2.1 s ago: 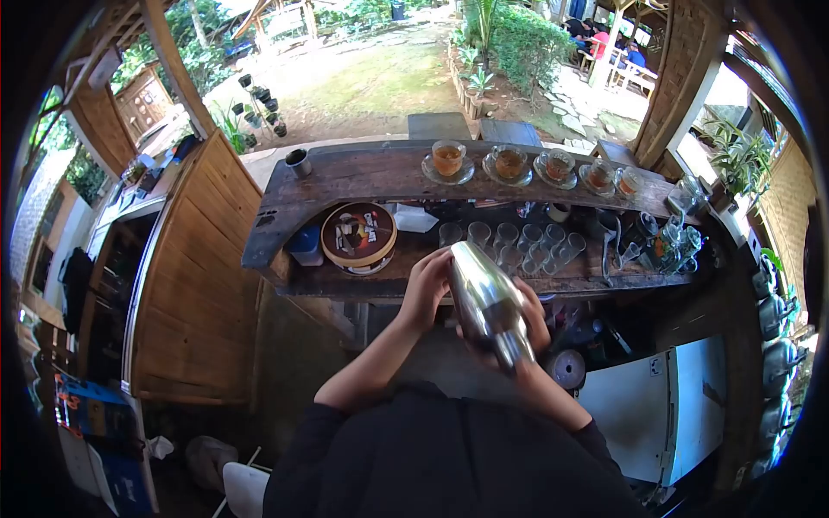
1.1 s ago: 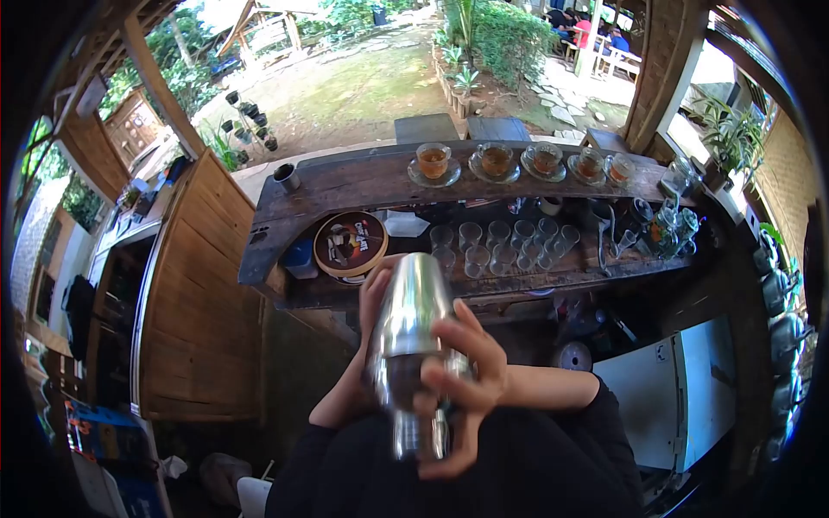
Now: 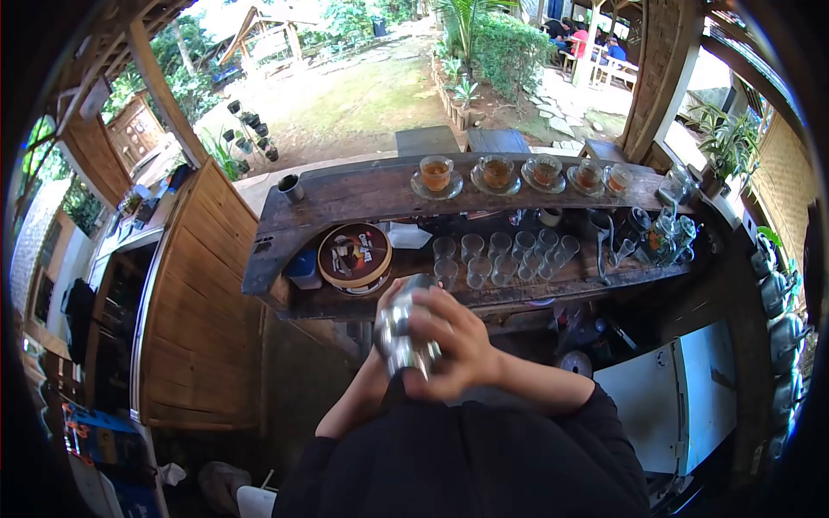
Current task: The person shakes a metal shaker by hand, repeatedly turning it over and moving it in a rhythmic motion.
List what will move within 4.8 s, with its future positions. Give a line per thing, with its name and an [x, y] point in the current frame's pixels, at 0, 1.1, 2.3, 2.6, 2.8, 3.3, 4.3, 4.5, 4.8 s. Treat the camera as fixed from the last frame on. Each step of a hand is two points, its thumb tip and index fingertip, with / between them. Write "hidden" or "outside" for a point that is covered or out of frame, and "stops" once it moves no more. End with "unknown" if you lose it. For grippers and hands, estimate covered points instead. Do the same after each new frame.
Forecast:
stainless steel cocktail shaker: [408, 332] [443, 317] [413, 309] [401, 285] [395, 300] [402, 278] [504, 286] [497, 232] [516, 257]
left hand: [392, 289]/[418, 282] [411, 273]/[436, 278] [369, 270]/[389, 267] [367, 274]/[381, 274] [354, 267]/[373, 267] [378, 271]/[395, 272] [440, 247]/[456, 239] [437, 251]/[445, 239] [506, 317]/[516, 292]
right hand: [410, 367]/[410, 379] [429, 363]/[441, 371] [385, 350]/[427, 315] [368, 317]/[408, 296] [366, 328]/[414, 317] [377, 302]/[412, 271] [502, 329]/[550, 279] [506, 243]/[561, 223] [544, 233]/[495, 230]

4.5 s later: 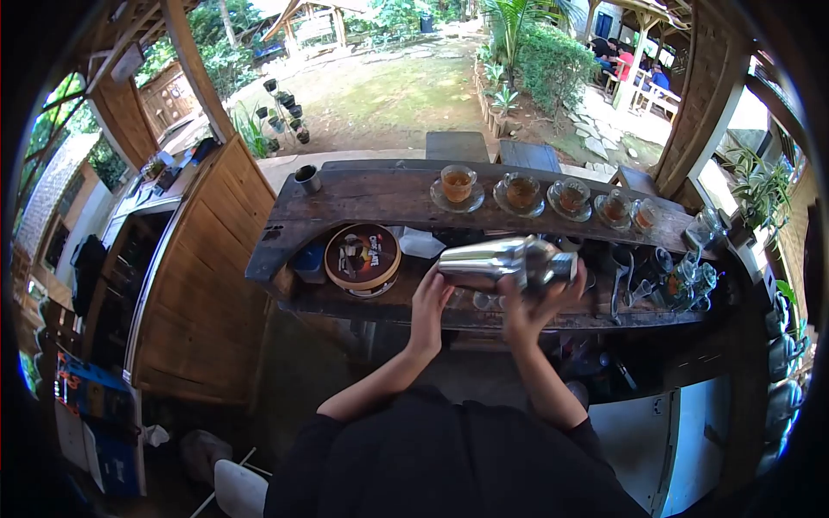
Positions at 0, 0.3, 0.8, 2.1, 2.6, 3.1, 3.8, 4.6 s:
stainless steel cocktail shaker: [505, 265] [520, 298] [503, 286] [527, 331] [493, 303] [497, 297] [451, 387] [533, 378]
left hand: [438, 275]/[450, 261] [494, 365]/[507, 345] [502, 321]/[516, 297] [521, 390]/[541, 411] [486, 346]/[494, 335] [411, 330]/[409, 272] [415, 306]/[440, 311] [492, 309]/[516, 303]
right hand: [512, 279]/[576, 267] [556, 273]/[504, 261] [534, 280]/[503, 267] [567, 295]/[497, 277] [532, 288]/[491, 280] [546, 325]/[610, 308] [403, 399]/[454, 381] [495, 404]/[582, 407]

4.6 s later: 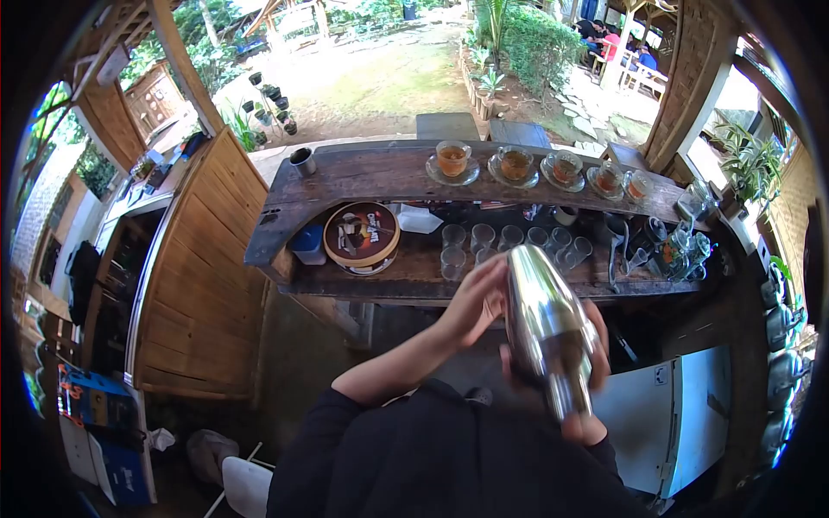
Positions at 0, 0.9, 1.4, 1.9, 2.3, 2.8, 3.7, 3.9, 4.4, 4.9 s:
stainless steel cocktail shaker: [549, 326] [615, 258] [645, 302] [580, 266] [589, 268] [603, 317] [578, 297] [581, 286] [609, 340] [537, 276]
left hand: [502, 264]/[524, 259] [565, 233]/[577, 232] [605, 242]/[605, 222] [570, 246]/[579, 233] [581, 262]/[580, 237] [571, 264]/[588, 239] [555, 262]/[564, 242] [541, 258]/[555, 247] [573, 265]/[584, 251] [520, 252]/[528, 238]
right hand: [515, 354]/[604, 345] [603, 285]/[667, 290] [621, 313]/[682, 295] [572, 287]/[576, 277] [578, 316]/[606, 325] [590, 337]/[631, 373] [567, 332]/[605, 317] [587, 320]/[628, 320] [599, 379]/[642, 410] [542, 303]/[567, 305]

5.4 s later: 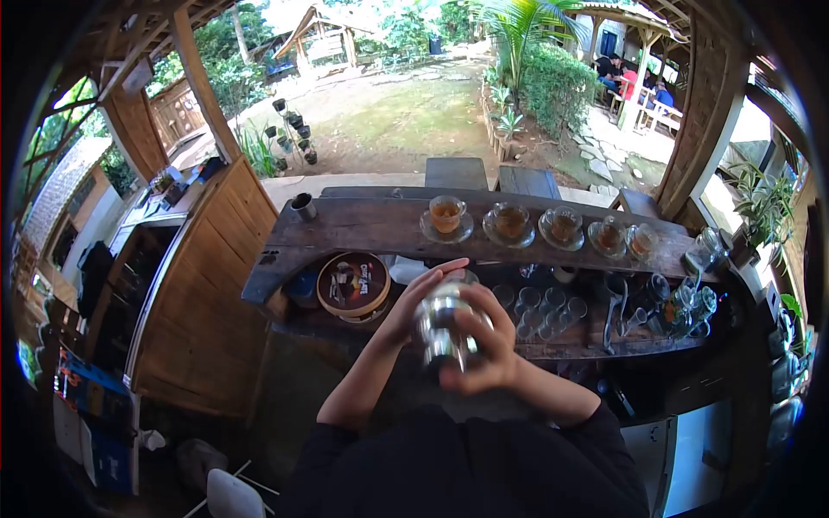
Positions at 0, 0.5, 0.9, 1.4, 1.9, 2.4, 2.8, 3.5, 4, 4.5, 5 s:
stainless steel cocktail shaker: [449, 326] [428, 336] [434, 328] [428, 277] [434, 313] [442, 305] [419, 280] [435, 296] [481, 241] [485, 294] [489, 316]
left hand: [446, 283]/[468, 269] [405, 280]/[431, 258] [397, 281]/[423, 257] [416, 274]/[439, 258] [407, 275]/[438, 256] [409, 272]/[432, 252] [411, 271]/[430, 256] [407, 275]/[429, 247] [413, 289]/[415, 250] [479, 353]/[490, 338] [483, 377]/[495, 364]
right hand: [435, 369]/[441, 378] [400, 358]/[418, 390] [416, 350]/[438, 344] [412, 311]/[413, 304] [417, 335]/[429, 359] [429, 321]/[440, 309] [415, 318]/[415, 302] [422, 322]/[435, 300] [506, 255]/[558, 239] [526, 263]/[470, 253] [519, 274]/[462, 268]

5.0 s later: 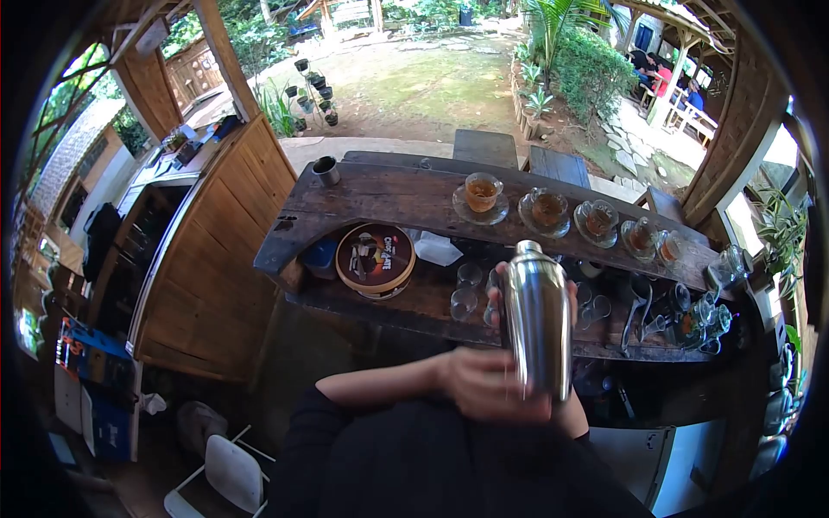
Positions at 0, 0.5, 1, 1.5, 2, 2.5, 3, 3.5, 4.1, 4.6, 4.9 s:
stainless steel cocktail shaker: [536, 320] [526, 279] [525, 308] [517, 333] [514, 277] [535, 296] [557, 338] [561, 274] [580, 309] [525, 261] [528, 301]
left hand: [523, 385]/[540, 376] [525, 350]/[543, 342] [525, 356]/[520, 354] [528, 393]/[509, 396] [479, 340]/[458, 286] [467, 254]/[497, 269] [471, 252]/[511, 260] [481, 213]/[515, 225] [480, 220]/[521, 218] [473, 217]/[502, 226] [468, 220]/[508, 231]
right hand: [570, 277]/[511, 262] [561, 261]/[512, 254] [567, 269]/[510, 256] [548, 281]/[489, 275] [562, 273]/[574, 265] [501, 312]/[575, 315] [508, 356]/[602, 338] [526, 299]/[595, 282] [529, 313]/[618, 298] [496, 288]/[547, 271] [495, 318]/[557, 315]

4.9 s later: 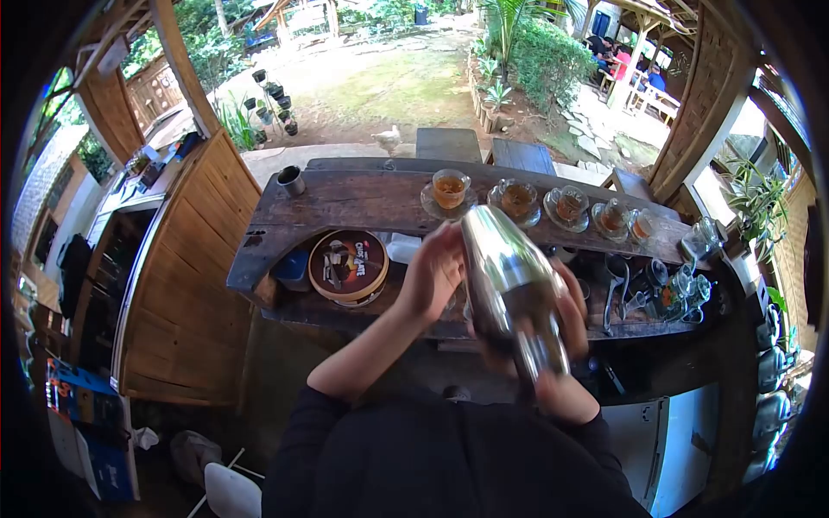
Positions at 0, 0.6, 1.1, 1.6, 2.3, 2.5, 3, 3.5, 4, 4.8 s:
stainless steel cocktail shaker: [513, 293] [512, 324] [491, 293] [477, 253] [527, 278] [509, 273] [524, 323] [525, 308] [512, 271] [505, 273]
left hand: [442, 218]/[483, 224] [455, 241]/[483, 241] [449, 220]/[482, 224] [445, 217]/[473, 219] [508, 340]/[512, 297] [518, 326]/[532, 297] [523, 391]/[534, 396] [520, 365]/[544, 379] [522, 322]/[548, 322] [432, 293]/[441, 260]
right hand: [482, 313]/[547, 304] [486, 359]/[545, 351] [479, 302]/[503, 298] [469, 294]/[481, 276] [568, 257]/[542, 237] [552, 265]/[504, 251] [562, 272]/[502, 253] [555, 256]/[498, 245] [531, 246]/[489, 245] [497, 304]/[586, 281]

